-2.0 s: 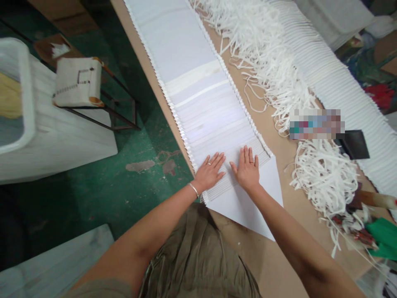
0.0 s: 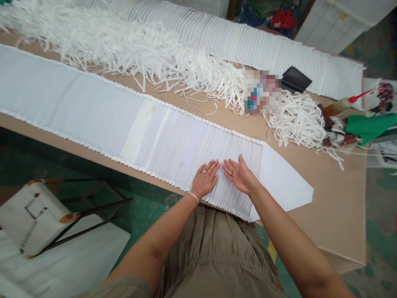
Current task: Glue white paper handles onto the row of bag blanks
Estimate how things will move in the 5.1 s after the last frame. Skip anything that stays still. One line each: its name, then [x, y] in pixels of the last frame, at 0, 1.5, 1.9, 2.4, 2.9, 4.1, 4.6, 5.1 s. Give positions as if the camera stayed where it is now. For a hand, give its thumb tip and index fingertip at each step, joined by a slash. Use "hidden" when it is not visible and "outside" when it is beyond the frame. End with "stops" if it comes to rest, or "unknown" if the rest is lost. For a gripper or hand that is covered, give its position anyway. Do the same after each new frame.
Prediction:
row of overlapping white bag blanks: [149, 132] [153, 138] [154, 137] [156, 138] [160, 137] [164, 136] [164, 137] [168, 138]
left hand: [217, 177]/[220, 165] [222, 182]/[228, 170] [223, 183]/[227, 170] [222, 182]/[227, 170] [239, 194]/[245, 182] [245, 195]/[250, 183] [249, 195]/[253, 182] [248, 195]/[253, 181]
right hand: [247, 159]/[231, 161] [257, 156]/[242, 158] [255, 159]/[242, 162] [251, 162]/[238, 165] [270, 165]/[254, 168] [276, 183]/[282, 170] [274, 181]/[280, 168] [294, 191]/[300, 179]

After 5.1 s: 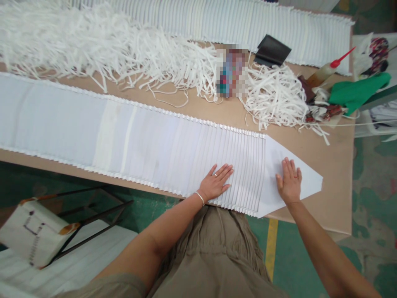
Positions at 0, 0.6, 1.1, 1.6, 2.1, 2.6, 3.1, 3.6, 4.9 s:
left hand: [229, 186]/[233, 171] [231, 185]/[237, 172] [231, 185]/[236, 171] [236, 187]/[243, 175] [239, 189]/[247, 178] [239, 188]/[249, 178] [231, 189]/[223, 176] [234, 186]/[220, 179] [234, 184]/[220, 175]
right hand: [276, 175]/[282, 162] [293, 174]/[298, 162] [251, 176]/[254, 160] [249, 179]/[252, 162] unknown

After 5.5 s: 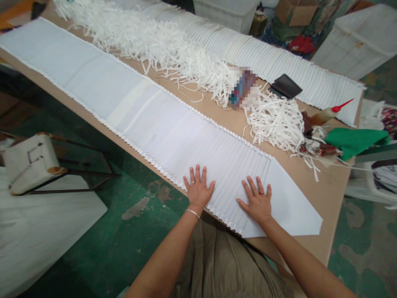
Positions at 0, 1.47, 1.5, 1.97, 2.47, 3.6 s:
left hand: [213, 182]/[205, 168] [220, 188]/[218, 172] [223, 190]/[221, 174] [234, 200]/[237, 185] [254, 209]/[259, 194] [250, 204]/[258, 193]
right hand: [242, 199]/[244, 182] [251, 195]/[257, 180] [251, 195]/[258, 180] [265, 200]/[274, 187] [266, 192]/[272, 178] unknown

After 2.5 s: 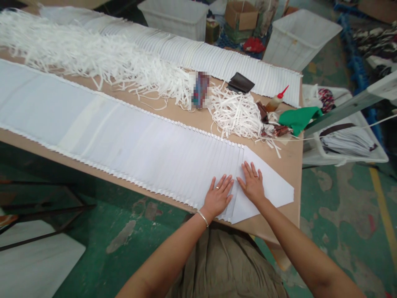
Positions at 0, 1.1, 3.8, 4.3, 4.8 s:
glue bottle with red nozzle: [274, 103] [274, 103] hidden [235, 215] [238, 212]
green cloth: [298, 118] [298, 118] [227, 207] [232, 185] [249, 187]

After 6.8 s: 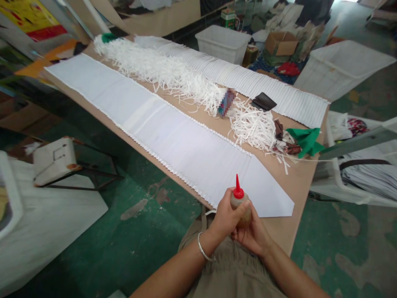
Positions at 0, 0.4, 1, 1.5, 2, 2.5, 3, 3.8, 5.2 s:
glue bottle with red nozzle: [241, 207] [241, 222] [296, 225] [333, 221] [346, 229] [305, 184] [291, 175] [290, 176] [283, 160]
single white paper handle strip: [210, 213] [210, 213] [230, 219] [242, 216] [283, 198] stops
left hand: [248, 203]/[242, 194] [247, 221]/[245, 205] [221, 216]/[224, 215] [250, 201]/[246, 206] [266, 194]/[265, 188] [264, 212]/[264, 199] stops
right hand: [247, 203]/[230, 213] [245, 219]/[231, 228] [306, 223]/[287, 215] [346, 221]/[319, 212] [363, 229]/[341, 221] [314, 187]/[313, 175] [296, 178]/[300, 165] [294, 180]/[299, 166] [287, 158]/[287, 154]

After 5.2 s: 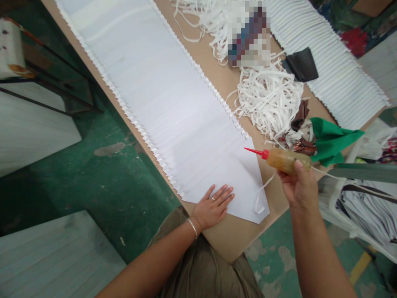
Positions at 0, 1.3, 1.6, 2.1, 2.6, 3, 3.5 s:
glue bottle with red nozzle: [287, 161] [280, 152] [280, 152] [274, 157] [262, 172] [247, 187] [223, 205]
right hand: [295, 162]/[297, 156] [279, 154]/[294, 148] [279, 153]/[294, 147] [274, 160]/[288, 152] [260, 178]/[274, 168] [245, 194]/[260, 181] [220, 215]/[235, 196]

